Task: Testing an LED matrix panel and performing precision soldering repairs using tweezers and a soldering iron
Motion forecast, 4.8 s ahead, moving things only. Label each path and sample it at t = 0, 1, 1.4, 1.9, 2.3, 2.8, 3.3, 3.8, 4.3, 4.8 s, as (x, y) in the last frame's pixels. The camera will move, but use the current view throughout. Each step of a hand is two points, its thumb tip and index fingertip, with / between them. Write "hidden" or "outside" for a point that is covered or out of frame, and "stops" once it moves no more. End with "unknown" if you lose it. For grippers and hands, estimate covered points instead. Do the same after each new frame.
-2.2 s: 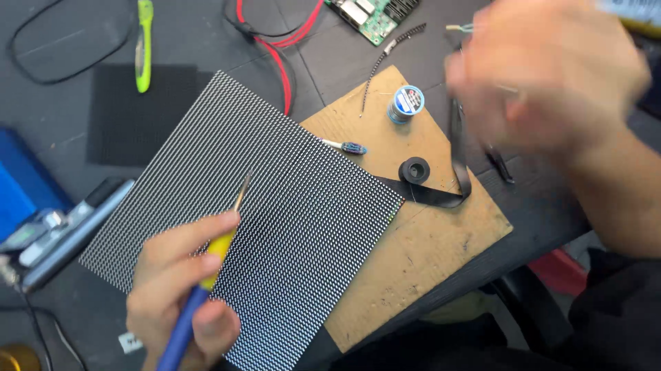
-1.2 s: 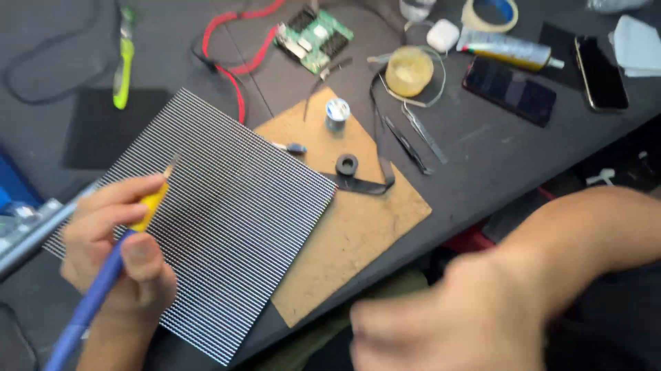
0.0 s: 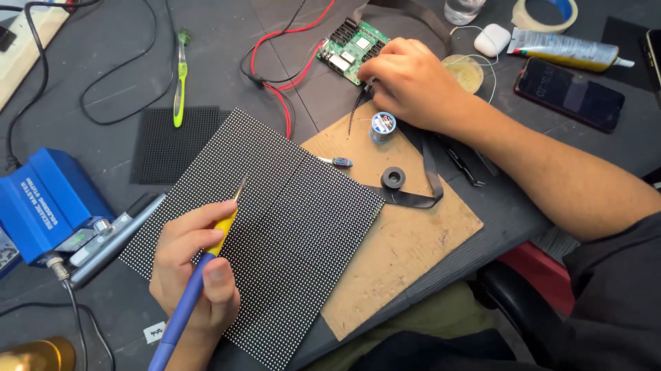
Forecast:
blue and yellow soldering iron: (210, 256) (225, 260) (227, 260) (225, 262) (227, 266) (224, 264) (264, 268) (281, 267) (259, 269) (266, 271)
left hand: (215, 262)/(217, 238) (228, 264)/(232, 242) (231, 264)/(234, 243) (234, 264)/(237, 239) (241, 269)/(237, 245) (238, 268)/(233, 247) (284, 284)/(282, 241) (301, 299)/(297, 263) (254, 291)/(262, 272) (266, 295)/(272, 276)
right hand: (381, 84)/(364, 76) (379, 84)/(367, 76) (376, 85)/(365, 78) (374, 90)/(362, 82) (373, 89)/(361, 82) (369, 91)/(361, 80) (368, 96)/(361, 78) stops

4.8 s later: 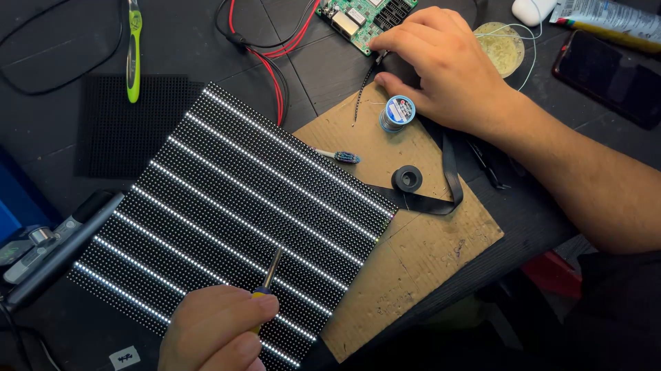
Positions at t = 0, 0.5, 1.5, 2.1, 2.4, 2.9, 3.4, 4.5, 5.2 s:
blue and yellow soldering iron: (251, 330) (257, 325) (260, 326) (240, 324) (279, 247) (347, 254) (363, 242) (355, 252) (358, 255)
left hand: (252, 367)/(259, 336) (250, 368)/(262, 335) outside/(269, 318) (255, 350)/(260, 314) (273, 266)/(266, 232) (340, 263)/(360, 245) (357, 252)/(369, 244) (343, 267)/(364, 248) (353, 277)/(363, 248)
right hand: (379, 79)/(375, 46) (380, 76)/(377, 50) (394, 61)/(386, 47) (430, 215)/(435, 179) (399, 231)/(409, 214) (394, 205)/(407, 207) (396, 198)/(395, 192) (400, 201)/(397, 201) (397, 199)/(393, 200)

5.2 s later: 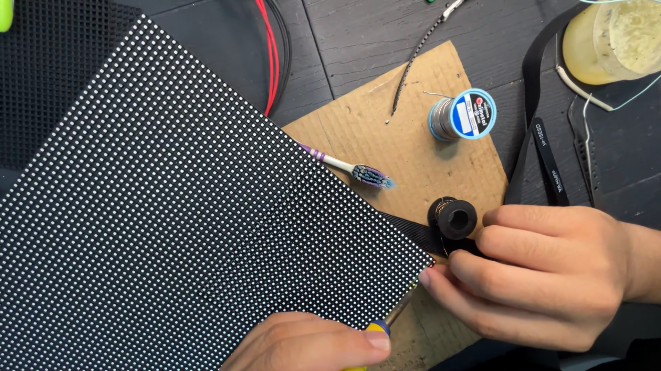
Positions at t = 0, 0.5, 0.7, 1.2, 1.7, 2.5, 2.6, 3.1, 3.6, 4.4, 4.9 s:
blue and yellow soldering iron: (364, 350) (372, 338) (375, 338) (383, 345) outside outside outside outside outside (400, 370) (403, 367)
blue spool of solder wire: (464, 115) (464, 115) (464, 115) (464, 115) (471, 119) outside outside outside (532, 319) (514, 309) (542, 296)
left hand: outside/(373, 338) outside/(375, 345) outside/(375, 350) outside/(386, 356) outside outside outside outside outside (393, 334)/(410, 331) (395, 337)/(411, 330)
right hand: (443, 282)/(433, 275) (449, 281)/(450, 273) (452, 283)/(450, 273) (489, 296)/(495, 249) (481, 135)/(489, 92) outside outside outside (536, 333)/(520, 294) (495, 312)/(488, 293) (484, 292)/(475, 264)

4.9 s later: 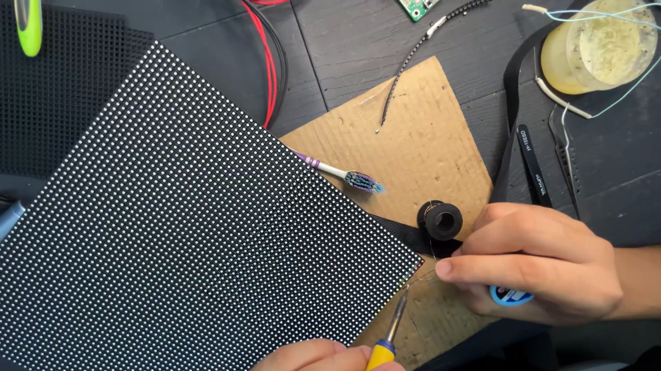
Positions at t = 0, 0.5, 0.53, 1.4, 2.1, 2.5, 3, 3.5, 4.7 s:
blue and yellow soldering iron: (381, 357) (380, 362) (381, 363) (381, 360) (380, 369) outside (382, 356) (382, 350) (385, 345)
blue spool of solder wire: (510, 291) (518, 292) (518, 294) (510, 293) (509, 301) (501, 305) (484, 294) (484, 298) (475, 305)
left hand: (375, 330)/(389, 323) (382, 368)/(394, 364) (382, 368)/(394, 364) (380, 358)/(398, 358) outside outside outside/(400, 368) (378, 366)/(399, 356) (383, 364)/(398, 349)
right hand: (454, 287)/(445, 261) (451, 272)/(441, 261) (451, 274)/(439, 261) (450, 284)/(454, 259) (445, 278)/(449, 268) (438, 286)/(436, 276) (428, 282)/(425, 267) (441, 287)/(431, 267) (448, 301)/(427, 272)

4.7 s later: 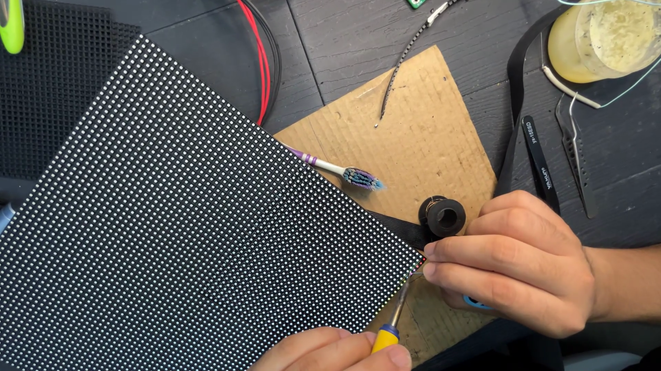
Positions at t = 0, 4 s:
right hand: (451, 295)/(429, 265) (436, 290)/(426, 265)

